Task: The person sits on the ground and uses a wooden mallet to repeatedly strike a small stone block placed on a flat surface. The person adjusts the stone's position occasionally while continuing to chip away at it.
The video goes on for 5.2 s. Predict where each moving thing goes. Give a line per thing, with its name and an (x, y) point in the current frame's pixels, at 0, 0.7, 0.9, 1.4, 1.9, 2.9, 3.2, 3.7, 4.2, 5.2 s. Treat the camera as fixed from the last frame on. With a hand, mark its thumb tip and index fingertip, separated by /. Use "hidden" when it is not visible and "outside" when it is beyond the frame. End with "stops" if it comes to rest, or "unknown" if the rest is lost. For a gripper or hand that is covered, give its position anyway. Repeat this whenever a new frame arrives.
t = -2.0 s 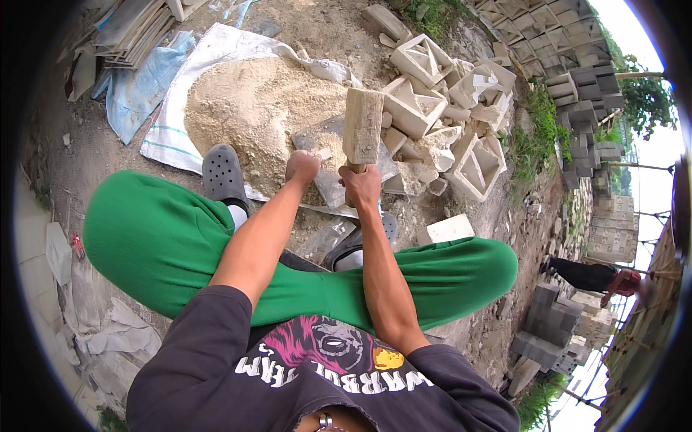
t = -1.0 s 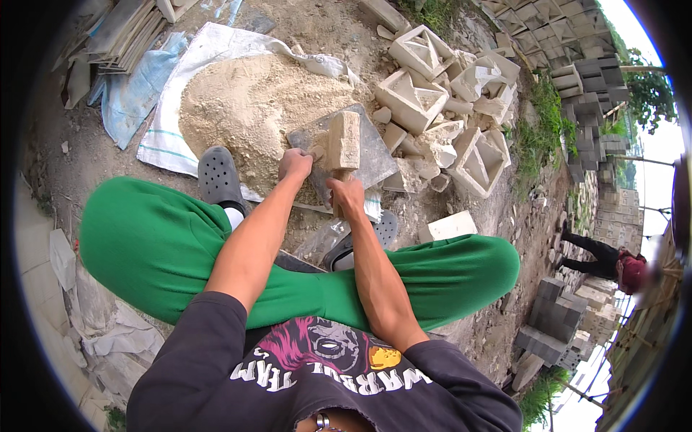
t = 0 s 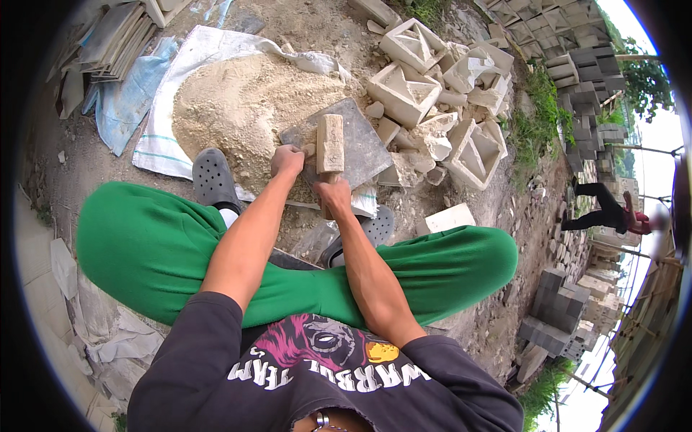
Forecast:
wooden mallet: (330, 145) (341, 133) (355, 116) (355, 112) (338, 114) (340, 129) (329, 139) (335, 143) (343, 126) (333, 136)
small pale stone chunk: (308, 150) (306, 154) (307, 151) (308, 151) (309, 149) (308, 151) (312, 151) (306, 151) (299, 150) (294, 152)
left hand: (308, 152)/(304, 156) (304, 152)/(300, 155) (305, 152)/(300, 155) (305, 151)/(301, 153) (306, 149)/(302, 150) (306, 147)/(303, 148) (307, 147)/(301, 146) (307, 151)/(302, 148) (299, 153)/(291, 147) (299, 155)/(288, 154)
right hand: (320, 181)/(325, 184) (324, 174)/(329, 178) (326, 161)/(329, 166) (327, 159)/(334, 162) (321, 161)/(327, 165) (326, 171)/(331, 175) (321, 178)/(327, 183) (323, 185)/(328, 189) (324, 171)/(331, 172) (321, 177)/(327, 182)

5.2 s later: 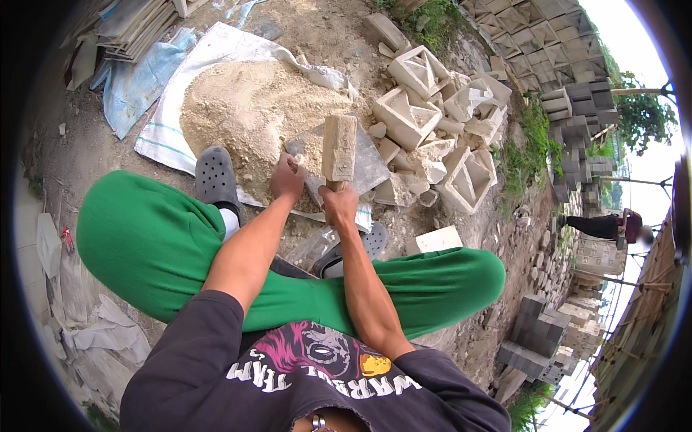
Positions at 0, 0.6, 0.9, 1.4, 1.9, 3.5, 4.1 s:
wooden mallet: (339, 149) (346, 138) (319, 159) (316, 159) (334, 156) (324, 159) (321, 153)
left hand: (302, 164)/(292, 161) (303, 168)/(291, 166) (303, 167)/(292, 167) (292, 164)/(282, 165) (292, 165)/(282, 167) stops
right hand: (323, 187)/(328, 193) (323, 180)/(328, 187) (317, 199)/(324, 204) stops

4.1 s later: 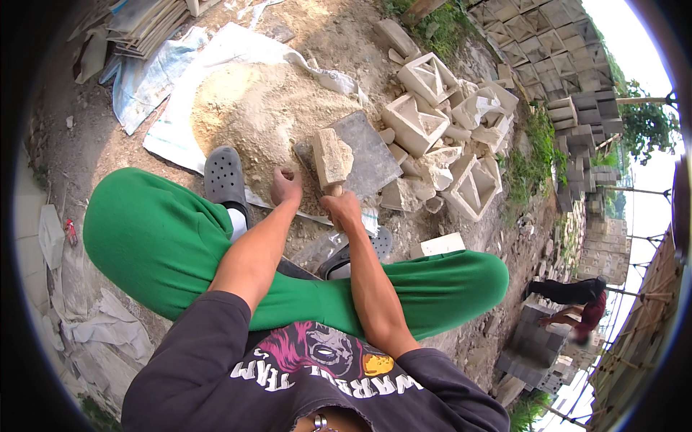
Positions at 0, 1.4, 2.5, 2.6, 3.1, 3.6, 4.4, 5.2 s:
wooden mallet: (330, 158) (359, 153) (358, 151) (358, 154) (349, 156) (352, 150) (362, 136) (343, 152)
left hand: (297, 171)/(287, 173) (324, 164)/(321, 153) (325, 160)/(324, 153) (327, 160)/(324, 153) (322, 151)/(318, 146) (319, 156)/(314, 154) (314, 159)/(315, 161) (314, 159)/(311, 157)
right hand: (326, 200)/(331, 203) (340, 191)/(341, 197) (339, 190)/(341, 196) (339, 192)/(341, 197) (332, 195)/(335, 203) (338, 193)/(341, 197) (336, 177)/(340, 183) (331, 189)/(334, 195)

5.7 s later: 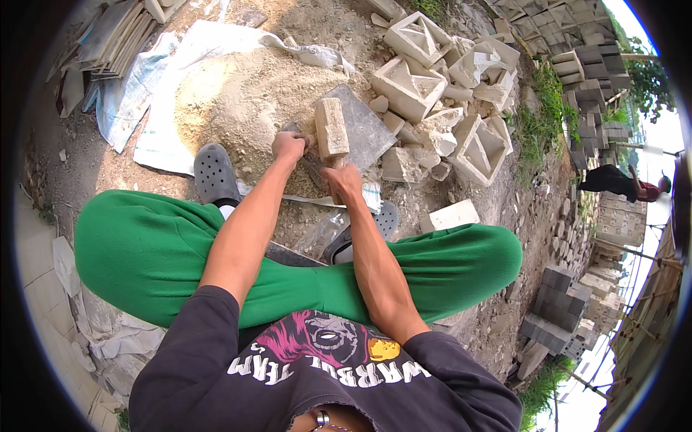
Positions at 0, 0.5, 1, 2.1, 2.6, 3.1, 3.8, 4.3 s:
wooden mallet: (331, 129) (331, 130) (328, 133) (339, 131) (329, 134) (334, 132) (350, 131) (348, 130)

